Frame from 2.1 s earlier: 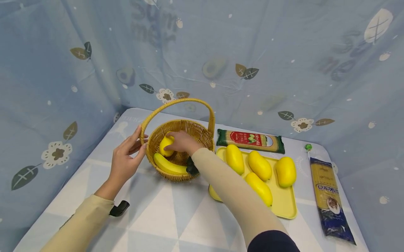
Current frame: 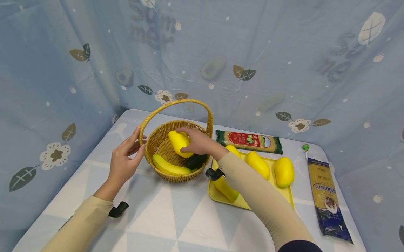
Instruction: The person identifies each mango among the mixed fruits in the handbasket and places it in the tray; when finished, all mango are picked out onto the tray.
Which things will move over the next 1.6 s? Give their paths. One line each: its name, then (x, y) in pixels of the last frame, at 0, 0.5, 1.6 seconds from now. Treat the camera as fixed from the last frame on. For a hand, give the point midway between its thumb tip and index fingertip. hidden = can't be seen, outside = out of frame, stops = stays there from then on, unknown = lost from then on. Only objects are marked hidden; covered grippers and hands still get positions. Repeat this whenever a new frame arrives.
yellow mango: (181, 143) (218, 155) (280, 198)
right hand: (176, 140) (216, 153) (276, 196)

